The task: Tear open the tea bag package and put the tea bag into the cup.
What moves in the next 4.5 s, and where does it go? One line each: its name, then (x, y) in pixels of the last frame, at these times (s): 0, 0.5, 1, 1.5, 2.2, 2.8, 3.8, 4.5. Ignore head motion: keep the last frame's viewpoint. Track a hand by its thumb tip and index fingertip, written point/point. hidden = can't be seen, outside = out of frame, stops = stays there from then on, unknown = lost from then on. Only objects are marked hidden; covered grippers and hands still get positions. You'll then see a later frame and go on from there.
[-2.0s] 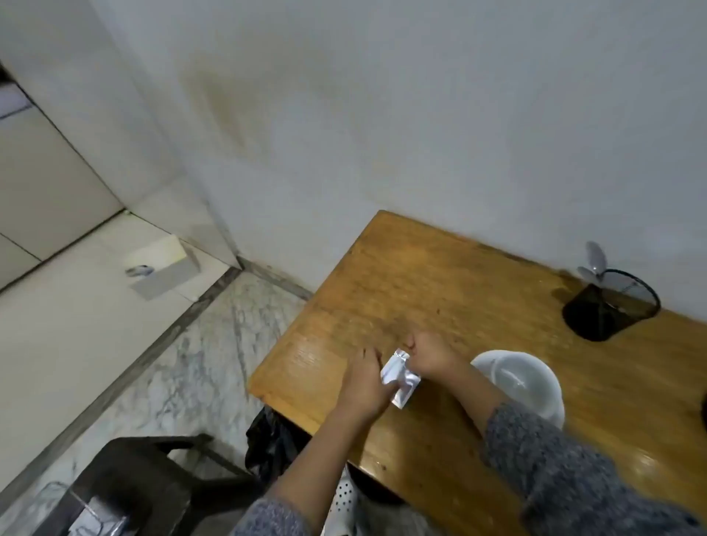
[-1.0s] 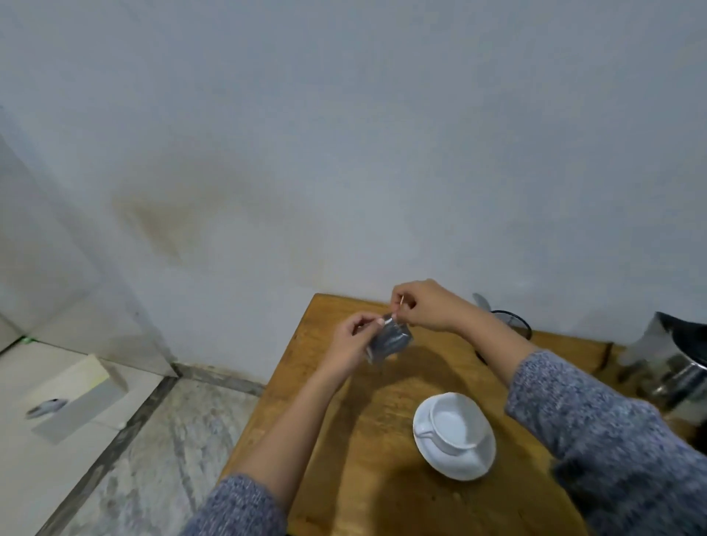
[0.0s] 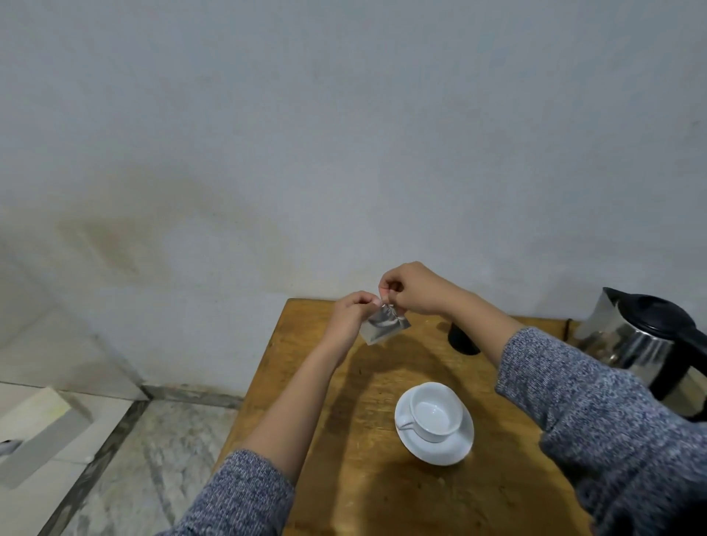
silver foil tea sachet: (383, 324) (370, 324) (353, 338) (306, 329) (279, 356) (339, 345) (458, 391) (445, 391)
left hand: (378, 304)/(383, 306) (364, 302)/(368, 304) (344, 321)/(354, 318) (296, 311)/(302, 313) (268, 341)/(271, 341) (331, 327)/(335, 326) (453, 373)/(469, 367) (429, 389)/(432, 387)
right hand: (394, 295)/(385, 303) (376, 297)/(371, 304) (356, 313)/(350, 318) (333, 338)/(335, 344) (336, 431)/(329, 429) (340, 380)/(349, 360) (470, 387)/(469, 382) (452, 391)/(449, 378)

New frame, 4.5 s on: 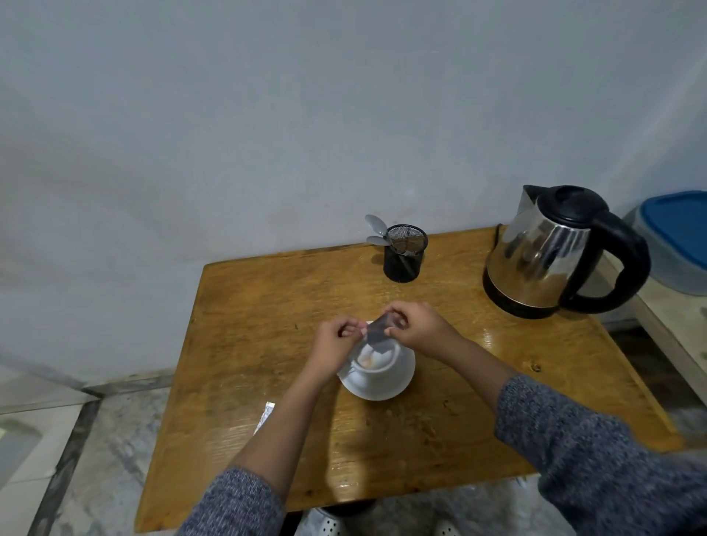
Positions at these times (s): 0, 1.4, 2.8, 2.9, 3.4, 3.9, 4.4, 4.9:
silver foil tea sachet: (379, 329) (366, 335) (364, 336) (365, 336) (367, 334) (368, 333) (325, 311) (282, 388)
left hand: (363, 331)/(366, 328) (359, 339)/(358, 347) (354, 337)/(354, 346) (355, 338)/(354, 347) (357, 335)/(356, 345) (360, 335)/(355, 348) (315, 323)/(313, 339) (260, 404)/(264, 418)
right hand: (385, 328)/(382, 315) (375, 331)/(372, 325) (376, 326)/(376, 328) (380, 327)/(378, 329) (381, 327)/(379, 327) (381, 328)/(381, 325) (333, 314)/(342, 298) (296, 383)/(290, 372)

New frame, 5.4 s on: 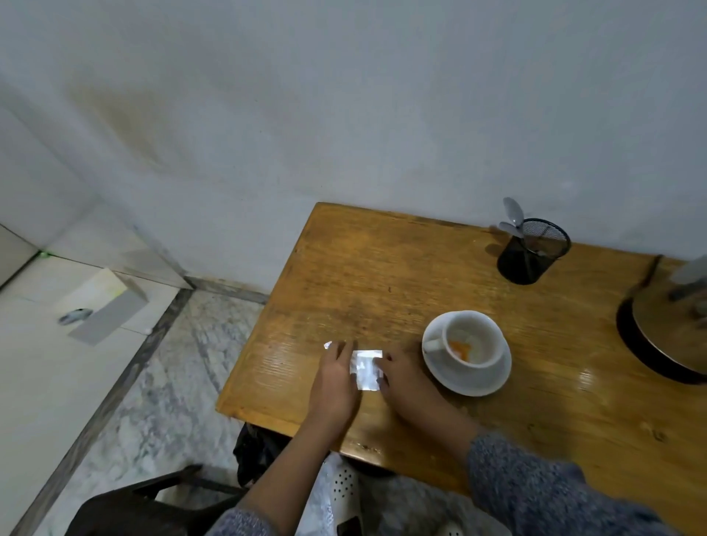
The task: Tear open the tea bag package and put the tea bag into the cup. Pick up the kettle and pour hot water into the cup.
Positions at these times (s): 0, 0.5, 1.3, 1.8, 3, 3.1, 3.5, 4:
steel electric kettle with black handle: (674, 320) (674, 320) (697, 302) (696, 304) (556, 323) (553, 330) (571, 352) (576, 356)
left hand: (349, 370)/(353, 342) (382, 359)/(383, 358) (441, 337)/(445, 342) stops
right hand: (380, 371)/(373, 358) (457, 333)/(446, 313) outside outside outside/(699, 319) outside/(705, 325) (682, 287)/outside (674, 292)/(706, 342)

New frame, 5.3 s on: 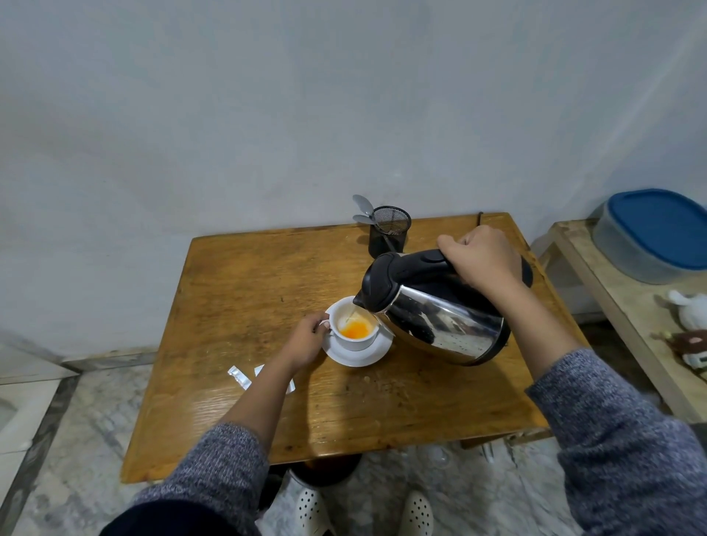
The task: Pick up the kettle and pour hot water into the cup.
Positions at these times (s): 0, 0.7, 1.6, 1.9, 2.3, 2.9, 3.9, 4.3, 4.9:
steel electric kettle with black handle: (436, 306) (444, 309) (447, 311) (449, 312) (447, 313) (446, 314) (447, 312) (448, 315) (478, 278)
right hand: (446, 237)/(463, 265) (446, 238)/(465, 266) (448, 241)/(467, 267) (453, 243)/(470, 271) (451, 245)/(471, 270) (448, 245)/(464, 271) (449, 243)/(467, 270) (458, 242)/(478, 270) (559, 230)/(546, 248)

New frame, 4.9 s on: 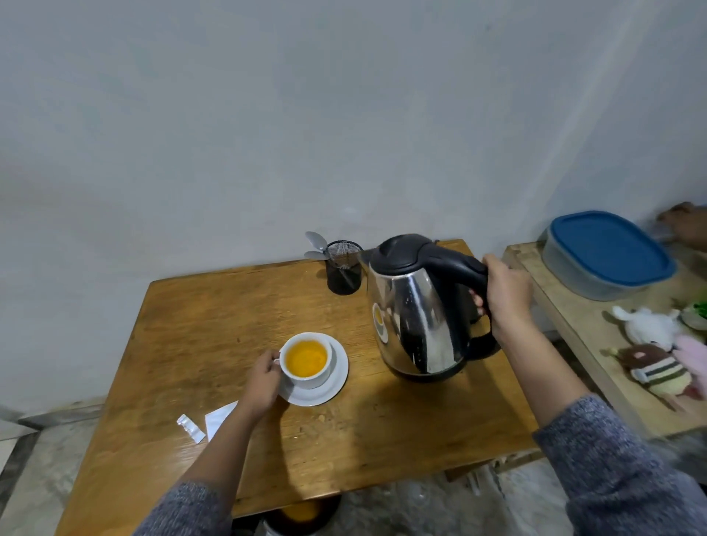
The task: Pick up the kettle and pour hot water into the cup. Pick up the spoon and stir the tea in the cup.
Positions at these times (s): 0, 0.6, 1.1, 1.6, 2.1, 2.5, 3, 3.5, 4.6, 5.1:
steel electric kettle with black handle: (422, 308) (471, 261) (466, 256) (464, 258) (465, 266) (470, 263) stops
metal spoon: (328, 260) (328, 260) (328, 260) (328, 260) (328, 260) (328, 260) (328, 260) (328, 260) (326, 269) (305, 343)
right hand: (482, 260)/(472, 278) (544, 240)/(530, 254) (538, 245)/(529, 252) (538, 240)/(527, 251) (543, 257)/(529, 267) (527, 232)/(525, 228) (363, 252)/(356, 256) (340, 252)/(347, 254) (322, 247)/(330, 250) (299, 334)/(300, 338)

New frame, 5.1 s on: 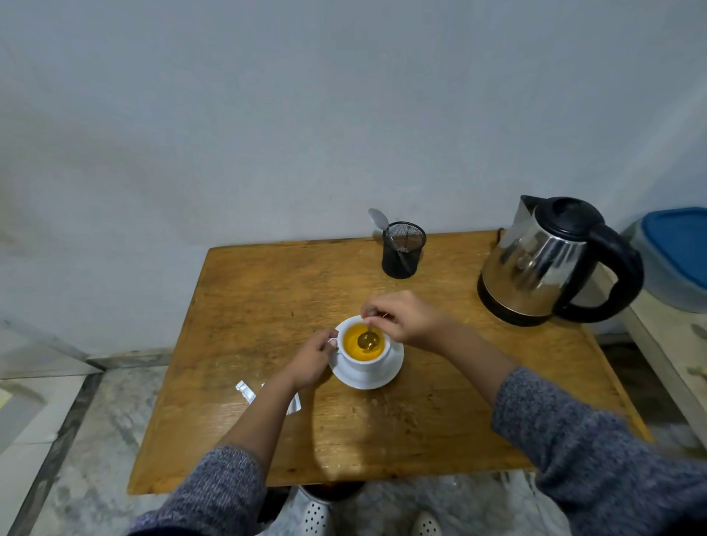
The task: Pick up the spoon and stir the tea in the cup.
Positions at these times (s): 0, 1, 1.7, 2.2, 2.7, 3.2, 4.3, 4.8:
metal spoon: (370, 328) (361, 326) (354, 331) (368, 338) (366, 328) (361, 329) (367, 336) (371, 329)
right hand: (366, 319)/(365, 323) (363, 313)/(362, 318) (352, 321)/(351, 327) (364, 326)/(361, 329) (366, 317)/(365, 322) (361, 318)/(360, 323) (369, 327)/(367, 332) (383, 327)/(377, 323)

